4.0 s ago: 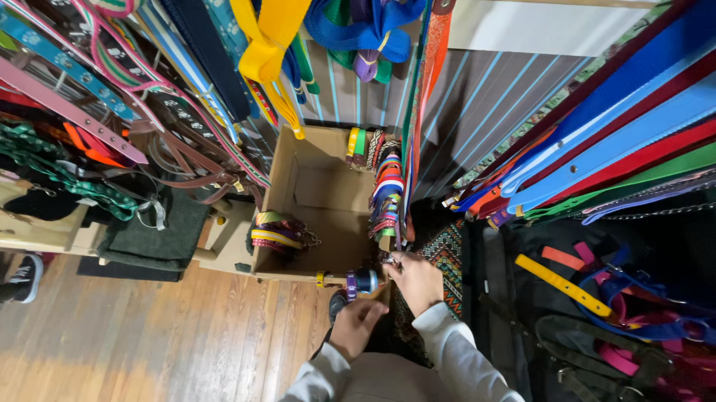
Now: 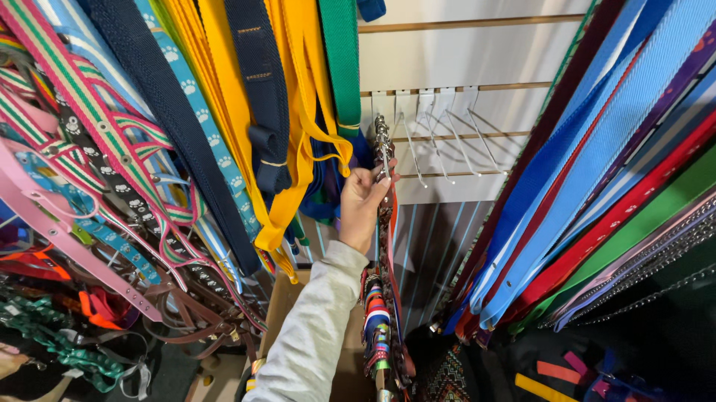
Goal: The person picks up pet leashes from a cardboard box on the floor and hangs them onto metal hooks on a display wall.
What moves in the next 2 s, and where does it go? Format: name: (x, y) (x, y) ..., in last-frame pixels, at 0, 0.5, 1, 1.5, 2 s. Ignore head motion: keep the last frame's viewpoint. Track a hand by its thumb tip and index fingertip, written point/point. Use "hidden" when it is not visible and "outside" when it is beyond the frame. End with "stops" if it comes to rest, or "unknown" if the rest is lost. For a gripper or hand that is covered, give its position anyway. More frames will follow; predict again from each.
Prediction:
left hand: (389, 180)/(372, 184) (381, 173)/(377, 167) (388, 295)/(381, 273) outside (365, 388)/(393, 396)

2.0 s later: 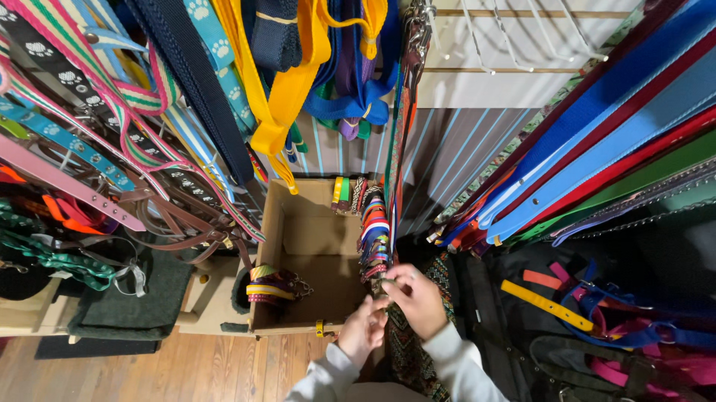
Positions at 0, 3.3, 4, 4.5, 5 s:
light green leash with brown leather end: (380, 287) (424, 197) (419, 145) stops
pale patterned leash with brown leather end: hidden hidden hidden (384, 302) (379, 322)
left hand: (367, 296)/(393, 302) (449, 41)/(459, 52) (405, 225)/(400, 208) (362, 357)/(373, 357) (372, 348)/(383, 349)

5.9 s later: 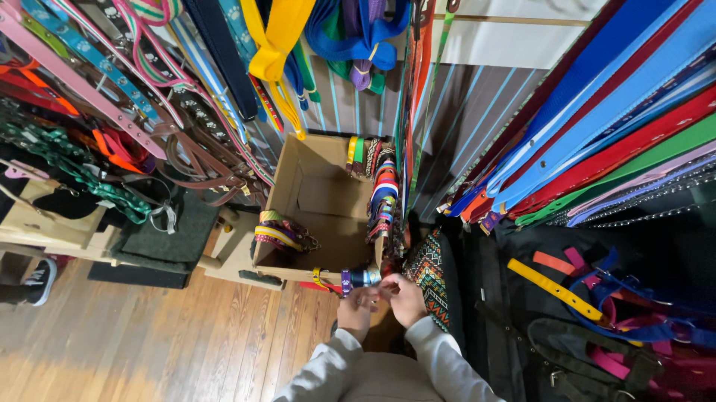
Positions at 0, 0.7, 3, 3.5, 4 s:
pale patterned leash with brown leather end: (374, 276) (385, 272) (420, 178) (419, 179) (433, 106)
left hand: (365, 296)/(375, 292) (366, 288)/(376, 289) (463, 23)/(476, 35) outside/(473, 33) (410, 153)/(421, 145)

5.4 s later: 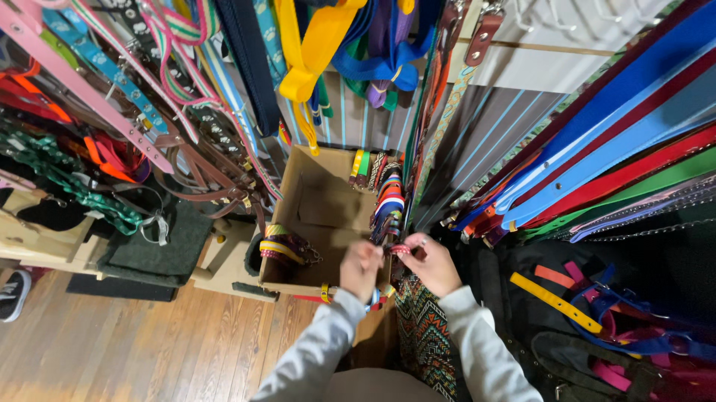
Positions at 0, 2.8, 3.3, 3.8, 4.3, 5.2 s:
red polka-dot leash: (399, 250) (440, 129) stops
dark brown leash: hidden hidden (383, 248) (384, 252) (387, 252) (398, 277)
left hand: (379, 253)/(378, 256) (409, 179)/(420, 184) (382, 275)/(389, 269) (379, 250)/(378, 254) (379, 248)/(382, 253) (399, 222)/(412, 225)
right hand: (400, 254)/(403, 247) (419, 330)/(413, 316) (388, 255)/(389, 240) (384, 260)/(383, 251) (386, 258)/(387, 248) (408, 317)/(408, 296)

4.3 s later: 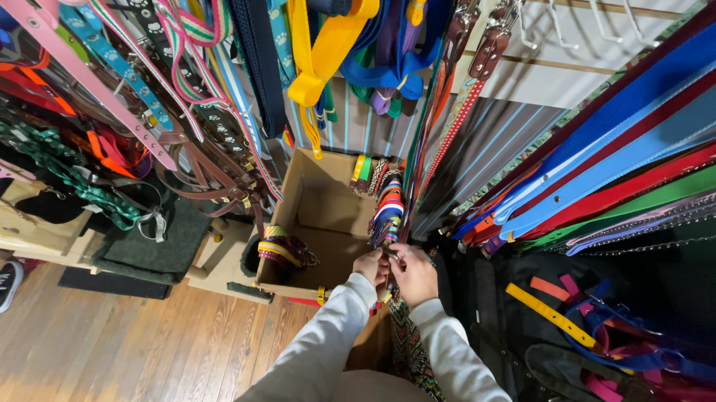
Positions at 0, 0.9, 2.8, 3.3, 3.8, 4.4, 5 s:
dark brown leash: (389, 254) (403, 278) (454, 207) (442, 210) (460, 126) stops
pink-brown patterned leash with white tag: hidden hidden hidden hidden hidden (388, 243) (394, 258)
left hand: (382, 249)/(384, 255) (405, 223)/(418, 226) (511, 49)/(525, 62) (497, 48)/(498, 81) (411, 208)/(409, 215) (380, 306)/(385, 305) (375, 297)/(385, 296)
right hand: (390, 259)/(391, 248) (411, 316)/(412, 296) unknown

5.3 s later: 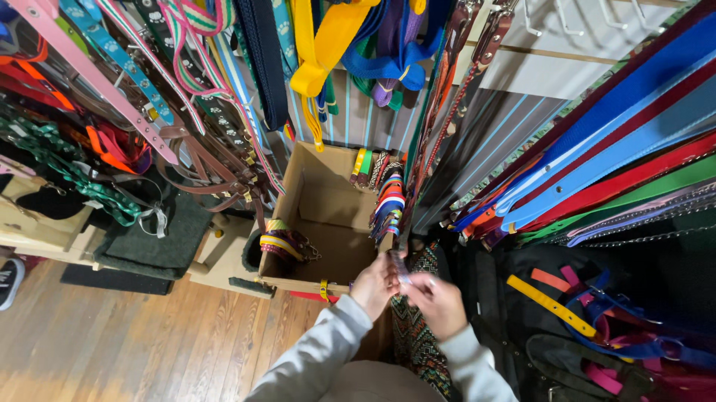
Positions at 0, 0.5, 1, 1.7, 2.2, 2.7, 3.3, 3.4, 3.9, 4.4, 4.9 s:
pink-brown patterned leash with white tag: (401, 274) (430, 294) (460, 291) (460, 236) (456, 257) (478, 239) (480, 251) (480, 250) (451, 221) (443, 199) (448, 180)
pinkish-brown leash with metal clip: hidden (438, 311) (483, 289) (435, 326) (437, 332) (421, 330) (430, 332) (430, 331) (427, 333) (418, 330) (430, 315)
left hand: (381, 253)/(405, 256) (420, 242)/(426, 250) (472, 265)/(481, 274) (481, 179)/(498, 181) (503, 177)/(488, 182) (521, 164)/(518, 166) (530, 154)/(551, 159) (531, 147)/(551, 149) (535, 58)/(550, 80) (512, 29)/(521, 53) (484, 100)/(467, 81)
right hand: (404, 288)/(402, 288) (440, 326)/(430, 328) (479, 291)/(478, 265) (469, 313)/(460, 311) (462, 320)/(456, 324) (453, 316)/(449, 324) (456, 319)/(453, 324) (455, 319)/(452, 323) (450, 316)/(441, 321) (452, 317)/(443, 320) (466, 290)/(458, 283)

